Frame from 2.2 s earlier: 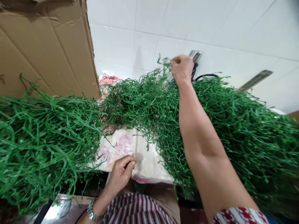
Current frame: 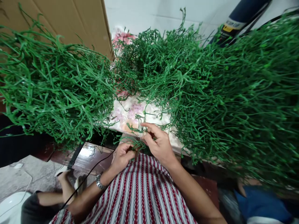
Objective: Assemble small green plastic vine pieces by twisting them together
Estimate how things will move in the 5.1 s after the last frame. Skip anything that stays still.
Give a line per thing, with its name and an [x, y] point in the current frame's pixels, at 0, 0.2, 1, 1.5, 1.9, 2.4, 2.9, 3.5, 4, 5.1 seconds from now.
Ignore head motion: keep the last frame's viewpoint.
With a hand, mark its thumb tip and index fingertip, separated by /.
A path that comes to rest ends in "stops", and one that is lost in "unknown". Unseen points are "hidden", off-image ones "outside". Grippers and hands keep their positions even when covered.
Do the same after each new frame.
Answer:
green plastic vine sprig bunch: [138, 134] [144, 133] [134, 133] [134, 143] [137, 138] [139, 144] [137, 147] [134, 154] [138, 139] [141, 139]
left hand: [135, 152]/[137, 151] [137, 150]/[142, 149] [130, 137]/[132, 135] [136, 140]/[137, 136] [135, 135]/[133, 137] [142, 143]/[135, 148] [141, 150]/[131, 154] [139, 159]/[129, 161] [138, 137]/[133, 142] [143, 136]/[142, 135]
right hand: [145, 134]/[141, 124] [152, 134]/[148, 124] [146, 137]/[143, 129] [140, 141]/[138, 138] [140, 140]/[137, 136] [143, 141]/[145, 147] [140, 147]/[145, 153] [138, 154]/[142, 159] [145, 133]/[143, 138] [142, 137]/[145, 140]

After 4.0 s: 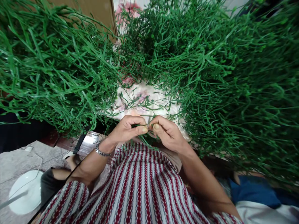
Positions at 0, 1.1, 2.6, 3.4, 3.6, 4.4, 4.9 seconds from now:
green plastic vine sprig bunch: [146, 132] [148, 132] [146, 131] [145, 135] [145, 135] [148, 140] [149, 147]
left hand: [146, 129]/[139, 134] [151, 129]/[149, 127] [148, 123]/[137, 132] [152, 142]/[149, 135] [153, 136]/[148, 136] [149, 139]/[144, 141] [151, 150]/[141, 149]
right hand: [155, 126]/[151, 131] [150, 129]/[152, 132] [194, 123]/[188, 124] [152, 132]/[152, 134] [152, 133]/[152, 136] [150, 147]/[154, 146] [153, 155]/[165, 157]

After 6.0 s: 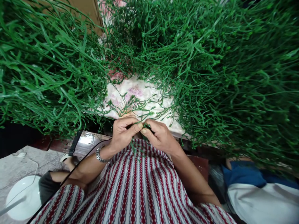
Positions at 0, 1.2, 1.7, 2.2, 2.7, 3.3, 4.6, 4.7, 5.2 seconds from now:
green plastic vine sprig bunch: [141, 131] [144, 129] [142, 136] [141, 132] [139, 135] [133, 133] [132, 125] [133, 126] [145, 126]
handful of small green plastic buds: hidden hidden [155, 131] [151, 133] [150, 131] [162, 125] [161, 137] [163, 137] [176, 130]
left hand: [143, 124]/[140, 130] [147, 127]/[139, 132] [142, 126]/[141, 131] [146, 131]/[138, 134] [144, 129]/[138, 136] [137, 122]/[134, 130] [141, 114]/[140, 119] [144, 115]/[141, 120] [155, 117]/[152, 116]
right hand: [142, 129]/[149, 134] [144, 132]/[152, 137] [148, 133]/[146, 140] [144, 135]/[150, 139] [145, 134]/[147, 140] [158, 125]/[151, 133] [156, 137]/[156, 139] [157, 137]/[157, 138] [167, 130]/[163, 125]

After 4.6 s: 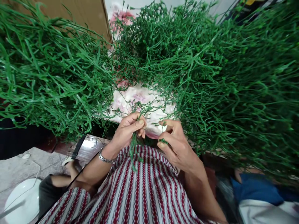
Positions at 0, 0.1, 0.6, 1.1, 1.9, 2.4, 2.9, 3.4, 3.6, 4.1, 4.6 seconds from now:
green plastic vine sprig bunch: [136, 129] [137, 130] [149, 131] [153, 132] [160, 124] [158, 109] [155, 122] [154, 127] [153, 129] [156, 131] [157, 131]
handful of small green plastic buds: [164, 142] [166, 142] [179, 136] [161, 135] [182, 125] [191, 118] [183, 139] [173, 136] [175, 138] [175, 135] [172, 133]
left hand: [146, 119]/[145, 124] [148, 121]/[145, 125] [158, 122]/[155, 122] [159, 130]/[162, 124] [157, 129]/[158, 127] [155, 127]/[156, 130] [152, 117]/[149, 119] [153, 121]/[152, 124] [153, 122]/[156, 120] [150, 126]/[159, 121] [157, 128]/[160, 130]
right hand: [159, 142]/[159, 144] [160, 142]/[160, 143] [170, 135]/[166, 130] [156, 135]/[155, 139] [169, 120]/[167, 126] [170, 111]/[160, 109] [168, 132]/[166, 128] [162, 132]/[160, 128] [162, 133]/[161, 130] [164, 133]/[162, 131] [156, 135]/[161, 130]

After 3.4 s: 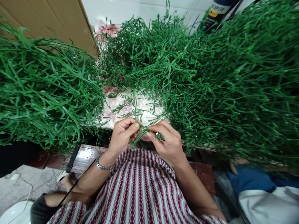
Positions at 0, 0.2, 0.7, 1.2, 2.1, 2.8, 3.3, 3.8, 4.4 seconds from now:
green plastic vine sprig bunch: [141, 129] [140, 131] [143, 133] [145, 133] [142, 141] [143, 145] [145, 144] [136, 138] [150, 131]
handful of small green plastic buds: [159, 136] [160, 137] [160, 135] [158, 133] [149, 143] [167, 131] [155, 143] [171, 135] [160, 134]
left hand: [140, 123]/[140, 127] [140, 124]/[143, 123] [137, 129]/[144, 123] [144, 130]/[147, 132] [136, 136]/[135, 144] [144, 135]/[145, 140] [141, 137]/[139, 145] [144, 131]/[145, 132] [150, 128]/[157, 124]
right hand: [149, 133]/[147, 130] [149, 134]/[148, 131] [150, 134]/[148, 133] [143, 137]/[148, 131] [154, 142]/[148, 143] [155, 131]/[152, 132] [148, 141]/[152, 146] [161, 136]/[159, 141] [149, 134]/[150, 131]

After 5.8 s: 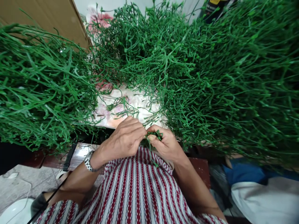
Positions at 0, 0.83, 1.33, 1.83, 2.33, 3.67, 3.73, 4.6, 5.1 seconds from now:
green plastic vine sprig bunch: [146, 141] [142, 143] [136, 125] [135, 128] [132, 126] [121, 123] [121, 124] [138, 115] [135, 121]
handful of small green plastic buds: [157, 134] [174, 136] [174, 124] [153, 136] [144, 141] [157, 126] [152, 127] [152, 129] [136, 145]
left hand: [142, 134]/[142, 139] [139, 139]/[143, 141] [138, 144]/[143, 146] [132, 145]/[139, 145] [135, 136]/[130, 139] [120, 143]/[118, 148] [118, 142]/[117, 148] [115, 158]/[121, 162] [131, 120]/[127, 127]
right hand: [148, 135]/[149, 140] [166, 142]/[163, 145] [163, 123]/[159, 124] [140, 144]/[139, 138] [138, 138]/[135, 133] [146, 126]/[143, 127] [142, 127]/[140, 125] [144, 126]/[148, 130] [131, 139]/[133, 144]

